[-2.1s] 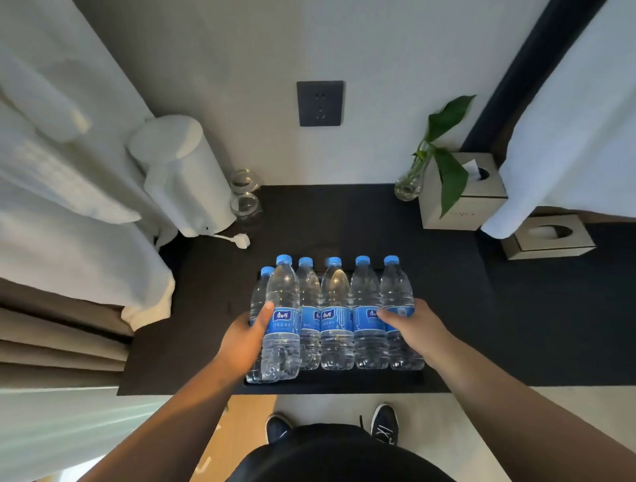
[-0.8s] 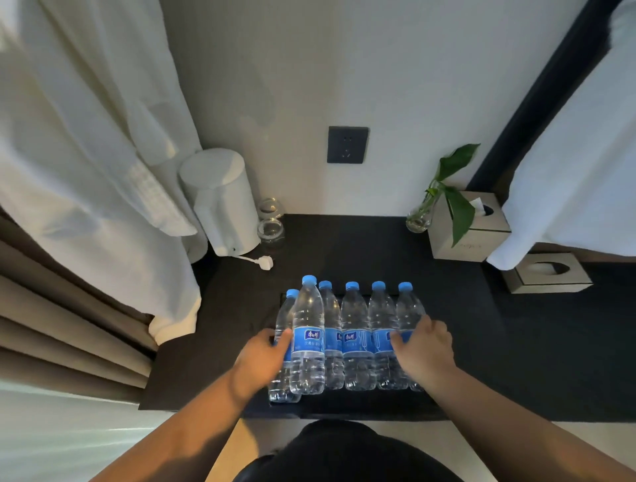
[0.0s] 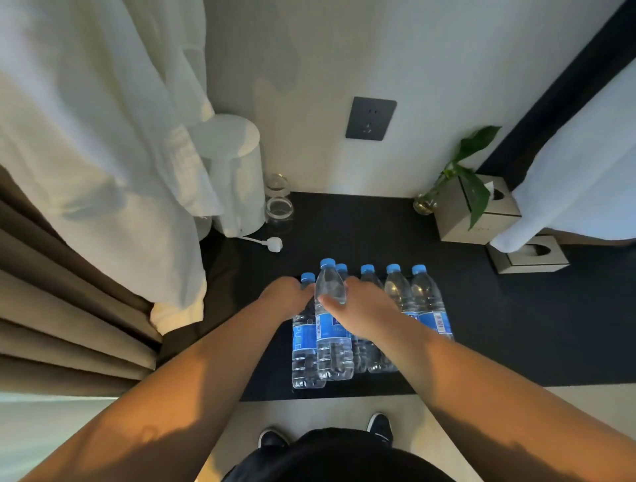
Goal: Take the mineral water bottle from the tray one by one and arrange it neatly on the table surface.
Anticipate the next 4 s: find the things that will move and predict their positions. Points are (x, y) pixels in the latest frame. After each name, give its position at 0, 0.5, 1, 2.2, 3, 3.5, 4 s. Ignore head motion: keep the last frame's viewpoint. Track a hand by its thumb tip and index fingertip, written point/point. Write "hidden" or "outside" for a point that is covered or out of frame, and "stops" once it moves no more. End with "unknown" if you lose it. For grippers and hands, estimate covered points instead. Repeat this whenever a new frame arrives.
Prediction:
water bottle with blue cap: (306, 333) (306, 336) (306, 338) (327, 208) (321, 186) stops
water bottle with blue cap: (333, 322) (336, 326) (340, 331) (356, 204) (345, 189) stops
water bottle with blue cap: (354, 333) (354, 333) (354, 333) (354, 333) (354, 333) (354, 333) (346, 321)
left hand: (314, 281)/(301, 305) (315, 284)/(304, 298) (321, 301)/(308, 288) (335, 190)/(324, 171) (330, 184)/(317, 158) (339, 268)/(322, 263) (354, 280)/(340, 295)
right hand: (320, 291)/(338, 294) (326, 290)/(332, 297) (323, 291)/(335, 302) (344, 190)/(352, 174) (335, 188)/(346, 175) (362, 254)/(364, 252) (356, 281)/(367, 268)

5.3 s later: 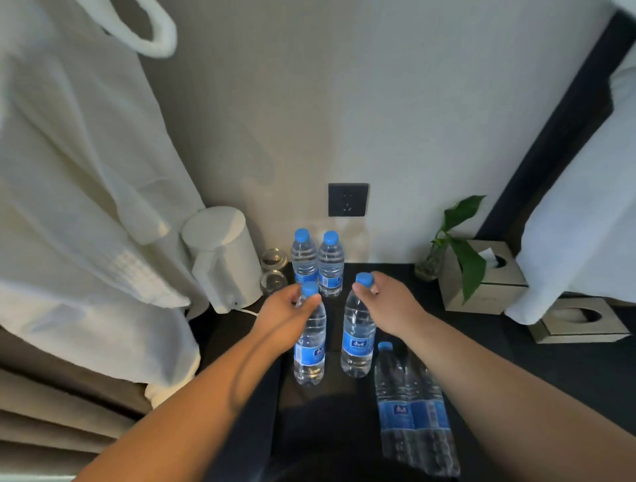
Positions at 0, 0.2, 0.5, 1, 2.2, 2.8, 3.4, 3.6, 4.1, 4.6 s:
water bottle with blue cap: (310, 338) (301, 305) (295, 288) (298, 284) stops
water bottle with blue cap: (359, 328) (358, 295) (354, 275) (354, 267) stops
water bottle with blue cap: (396, 407) (396, 407) (396, 407) (396, 407) (392, 409) (383, 412) (370, 398) (353, 354) (334, 290) (332, 293)
water bottle with blue cap: (429, 409) (429, 409) (429, 409) (429, 409) (428, 410) (424, 426) (404, 392) (385, 347) (359, 291) (356, 292)
left hand: (318, 294)/(317, 299) (303, 273)/(302, 274) (299, 269)/(300, 267) (304, 265)/(300, 261) (408, 371)/(381, 373) (394, 361)/(380, 375) (372, 338)/(372, 349) (356, 305)/(351, 314) (339, 272)/(336, 266) (334, 275)/(331, 266)
right hand: (356, 283)/(363, 293) (357, 259)/(361, 258) (352, 254)/(357, 250) (356, 248)/(361, 243) (409, 367)/(420, 355) (396, 361)/(409, 371) (383, 329)/(394, 334) (373, 301)/(385, 303) (359, 271)/(365, 263) (356, 274)/(360, 265)

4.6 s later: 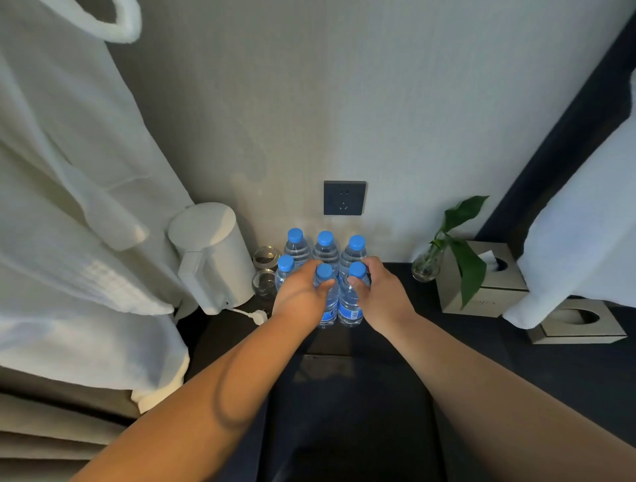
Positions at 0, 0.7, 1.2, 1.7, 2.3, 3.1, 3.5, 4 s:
left hand: (328, 278)/(325, 269) (308, 227)/(303, 221) (302, 237)/(298, 224) (303, 237)/(299, 232) (304, 234)/(300, 228) (310, 234)/(301, 220) (302, 233)/(300, 224) (303, 232)/(299, 224)
right hand: (351, 277)/(356, 268) (342, 242)/(351, 233) (319, 244)/(329, 237) (323, 233)/(328, 227) (326, 228)/(328, 218) (332, 232)/(330, 219) (330, 231)/(330, 218) (320, 226)/(332, 218)

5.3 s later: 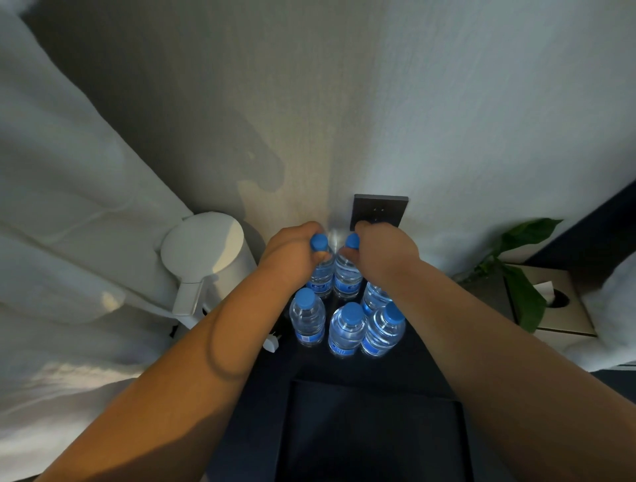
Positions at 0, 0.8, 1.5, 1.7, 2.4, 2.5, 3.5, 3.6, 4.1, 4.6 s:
water bottle with blue cap: (376, 296) (376, 296) (376, 296) (376, 296) (380, 290) (382, 289) (385, 271) stops
left hand: (326, 253)/(320, 241) (327, 250)/(319, 237) (328, 250)/(319, 237) (327, 249)/(320, 236) (333, 266)/(319, 246) (345, 276)/(332, 267) (343, 280)/(334, 281) (342, 279)/(333, 281) (336, 284)/(332, 271) (345, 261)/(354, 231)
right hand: (342, 245)/(359, 235) (343, 245)/(358, 237) (346, 245)/(359, 239) (345, 246)/(358, 239) (385, 276)/(394, 268) (389, 273)/(397, 268) (388, 247)/(395, 237) (391, 250)/(392, 236) (386, 248)/(396, 239) (382, 248)/(396, 240)

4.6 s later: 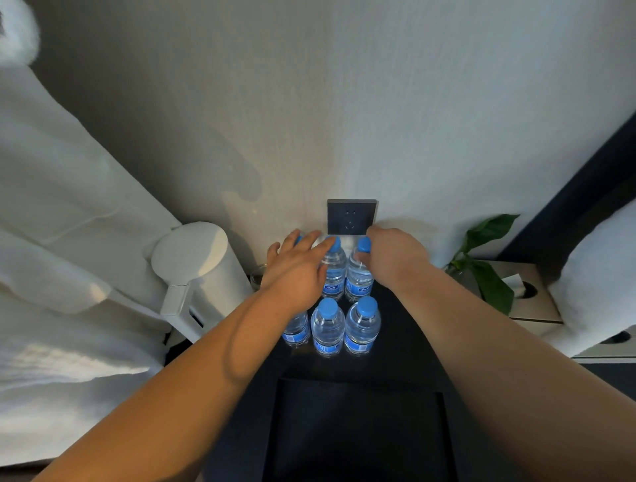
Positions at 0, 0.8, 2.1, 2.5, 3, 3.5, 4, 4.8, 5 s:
water bottle with blue cap: (296, 322) (296, 322) (296, 322) (296, 322) (295, 315) (301, 310) stops
left hand: (323, 261)/(330, 234) (318, 262)/(328, 234) (315, 260)/(328, 234) (317, 264)/(317, 232) (292, 306)/(294, 290) (293, 299)/(294, 293) (301, 294)/(291, 284) (293, 297)/(297, 283) (297, 298)/(299, 280)
right hand: (357, 249)/(371, 241) (366, 250)/(369, 241) (363, 255)/(367, 239) (360, 257)/(373, 241) (320, 314)/(323, 293) (329, 296)/(328, 285) (327, 297)/(327, 287) (333, 302)/(327, 287) (335, 303)/(328, 288)

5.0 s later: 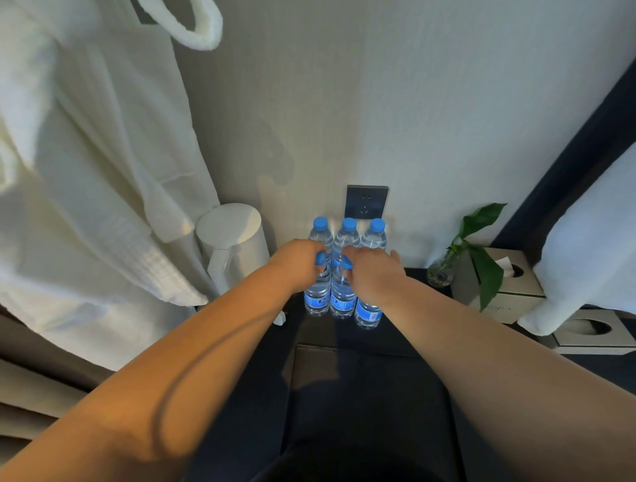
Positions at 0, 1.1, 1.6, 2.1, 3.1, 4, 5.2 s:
water bottle with blue cap: (318, 286) (318, 283) (318, 283) (319, 277) (320, 273) (325, 283) (325, 283)
water bottle with blue cap: (344, 289) (343, 284) (343, 285) (344, 277) (344, 274) (350, 277) (350, 277)
water bottle with blue cap: (370, 305) (370, 305) (370, 305) (370, 305) (370, 305) (370, 288) (373, 277)
left hand: (320, 266)/(321, 252) (316, 261)/(318, 255) (317, 263)/(315, 254) (319, 254)/(316, 248) (321, 255)/(320, 242) (343, 270)/(353, 237) (331, 273)/(352, 238)
right hand: (352, 270)/(346, 259) (341, 265)/(344, 249) (344, 263)/(351, 253) (348, 254)/(351, 243) (348, 253)/(352, 235) (375, 266)/(378, 259) (384, 255)/(381, 234)

